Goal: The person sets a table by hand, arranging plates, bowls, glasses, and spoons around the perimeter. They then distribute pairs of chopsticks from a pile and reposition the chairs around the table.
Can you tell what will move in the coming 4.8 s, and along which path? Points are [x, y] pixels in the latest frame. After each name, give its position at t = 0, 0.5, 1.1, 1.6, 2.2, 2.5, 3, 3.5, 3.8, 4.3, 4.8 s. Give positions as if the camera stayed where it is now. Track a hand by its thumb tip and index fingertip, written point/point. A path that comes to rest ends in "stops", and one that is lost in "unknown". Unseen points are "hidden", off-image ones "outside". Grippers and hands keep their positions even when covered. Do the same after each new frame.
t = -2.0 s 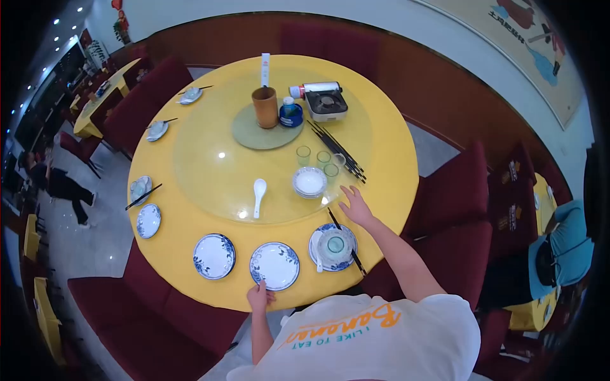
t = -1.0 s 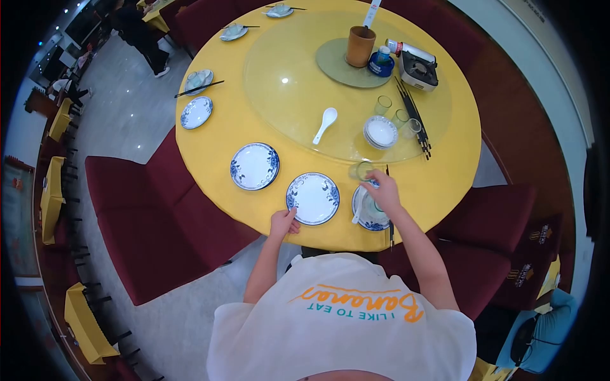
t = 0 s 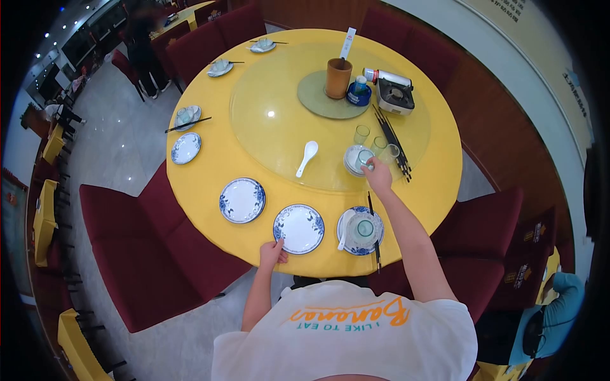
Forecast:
green drinking glass: [365, 159] [363, 157] [365, 156] [320, 203] [300, 223] stops
small white bowl: [356, 159] [357, 158] [358, 159] [314, 207] [296, 228] stops
white ceramic spoon: [308, 155] [308, 155] [308, 155] [308, 155] [308, 155] [308, 155] [308, 155] [309, 152] [308, 153] [283, 185] [277, 219]
left hand: [282, 240]/[284, 251] [282, 239]/[284, 250] [282, 240]/[284, 251] [283, 239]/[284, 251] [282, 239]/[285, 251] [282, 239]/[285, 251] [281, 195]/[274, 206] [308, 167]/[300, 166] [306, 166]/[298, 166] [282, 201]/[275, 203] [279, 236]/[272, 236]
right hand: [363, 168]/[370, 165] [355, 171]/[370, 159] [354, 171]/[370, 158] [317, 226]/[326, 206] [300, 247]/[306, 227] [302, 246]/[303, 219] [395, 259]/[404, 246] [392, 264]/[401, 250] [393, 263]/[400, 250] [400, 240]/[406, 231] [404, 176]/[415, 173]

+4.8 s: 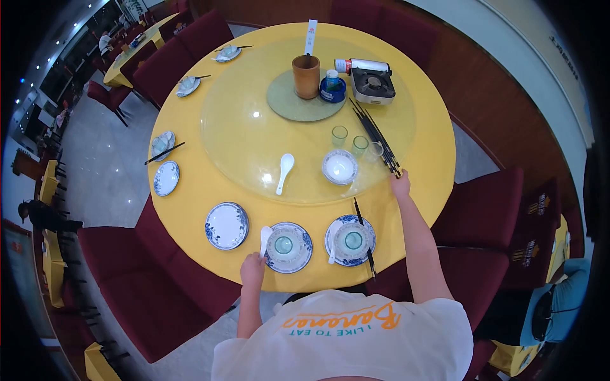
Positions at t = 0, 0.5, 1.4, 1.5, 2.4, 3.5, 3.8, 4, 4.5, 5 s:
pair of black chopsticks: [380, 145] [381, 149] [384, 209] [362, 225] [315, 254] [302, 245] stops
left hand: [266, 259]/[259, 260] [268, 260]/[261, 259] [265, 262]/[259, 258] [280, 267]/[274, 262] [321, 274]/[321, 275] [305, 275]/[305, 273] [304, 276]/[306, 277] [304, 274]/[305, 277] [296, 275]/[301, 280] [293, 277]/[300, 279]
right hand: [392, 174]/[403, 168] [396, 173]/[396, 175] [397, 253]/[394, 251] [380, 267]/[377, 266] [324, 287]/[322, 289] [305, 285]/[306, 285] [305, 287]/[306, 285] [305, 289]/[306, 288] [312, 294]/[315, 293] outside

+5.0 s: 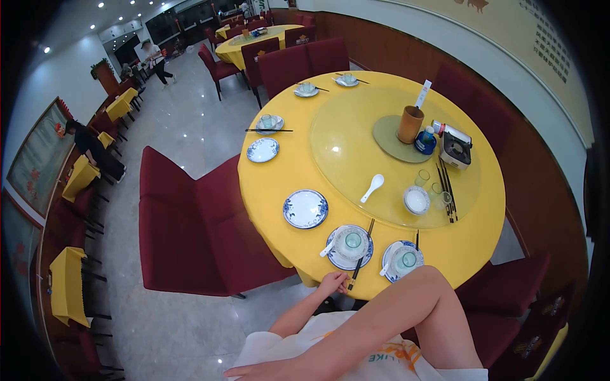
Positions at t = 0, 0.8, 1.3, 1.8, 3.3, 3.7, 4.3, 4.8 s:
blue-patterned white plate: [305, 209] [305, 209] [305, 209] [305, 209] [306, 211] [305, 212] [275, 191] [288, 224]
blue-patterned white plate: hidden hidden hidden hidden [305, 212] [304, 212] [288, 190] [283, 187]
left hand: [345, 273]/[348, 279] [344, 274]/[347, 279] [328, 293]/[332, 296] [317, 329]/[322, 330] [290, 201]/[288, 204] [289, 200]/[287, 204] [265, 172]/[262, 173] [273, 205]/[273, 209]
right hand: outside outside outside/[302, 359] [383, 368]/[375, 358] [302, 215]/[322, 212] [307, 208]/[328, 209] [289, 198]/[296, 198] [309, 219]/[312, 220]

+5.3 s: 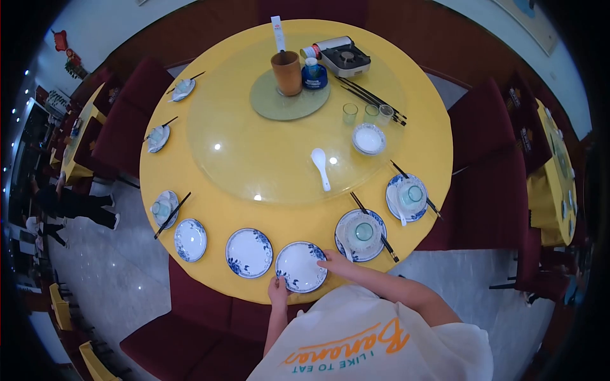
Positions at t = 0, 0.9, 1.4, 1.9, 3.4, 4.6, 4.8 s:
blue-patterned white plate: [301, 267] [287, 263] [269, 259] stops
blue-patterned white plate: [249, 253] [238, 236] [269, 182] stops
small white bowl: [369, 139] [369, 139] [369, 139] [369, 139] [279, 251] [266, 260] [265, 261]
left hand: [282, 277]/[285, 277] [236, 254]/[243, 255] [263, 199]/[268, 204] [271, 199]/[279, 205] [259, 263]/[269, 255] [254, 267]/[248, 264] [256, 270]/[245, 265]
right hand: [317, 264]/[318, 257] [307, 266]/[308, 259] [314, 222]/[313, 214] [328, 165]/[337, 162] [288, 249]/[286, 242] [343, 195]/[343, 187] [350, 154]/[351, 145]

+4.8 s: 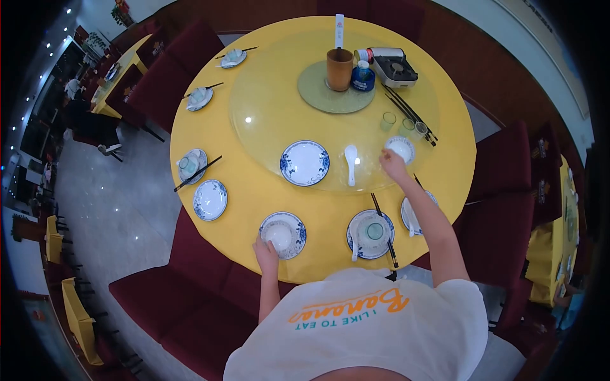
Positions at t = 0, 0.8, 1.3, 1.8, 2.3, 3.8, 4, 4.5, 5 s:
green drinking glass: [387, 121] [390, 129] [324, 193] [269, 237] [273, 239] stops
left hand: [269, 242]/[260, 234] [272, 242]/[254, 233] [308, 235]/[286, 215] [281, 240]/[262, 231] [282, 243]/[264, 234] [289, 240]/[270, 228] [288, 240]/[269, 227] [286, 242]/[268, 229] [284, 244]/[261, 234]
right hand: [380, 158]/[383, 151] [384, 141]/[386, 136] [335, 215]/[329, 203] [339, 229]/[336, 210] [369, 212]/[374, 191] [364, 195]/[378, 182] [357, 198]/[373, 183] [333, 208]/[347, 189] [381, 178]/[381, 172]

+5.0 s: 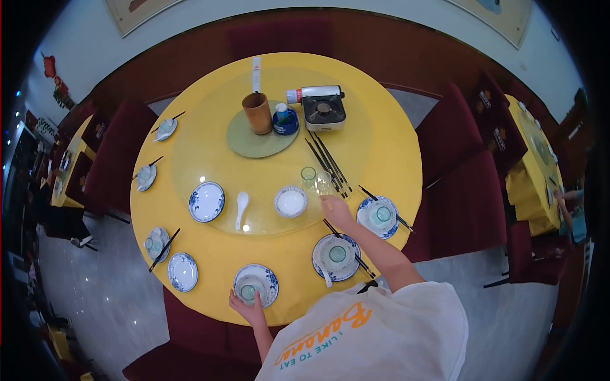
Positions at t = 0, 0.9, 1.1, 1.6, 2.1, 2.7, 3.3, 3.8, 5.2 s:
pair of black chopsticks: [332, 162] [315, 167] [318, 181] [326, 195] [331, 202] [352, 199] [330, 242] [285, 269] [263, 281]
left hand: [256, 294]/[232, 291] [255, 293]/[233, 290] [256, 294]/[234, 291] [259, 296]/[237, 292] [283, 294]/[266, 284] [306, 293]/[294, 278] [306, 281]/[296, 269] [290, 273]/[290, 268] [269, 300]/[265, 303]
right hand: [323, 204]/[322, 198] [327, 204]/[322, 189] [327, 208]/[324, 199] [332, 214]/[332, 201] [340, 216]/[340, 208] [357, 205]/[356, 201] [337, 242]/[335, 239] [299, 289]/[297, 285] [284, 293]/[274, 281]

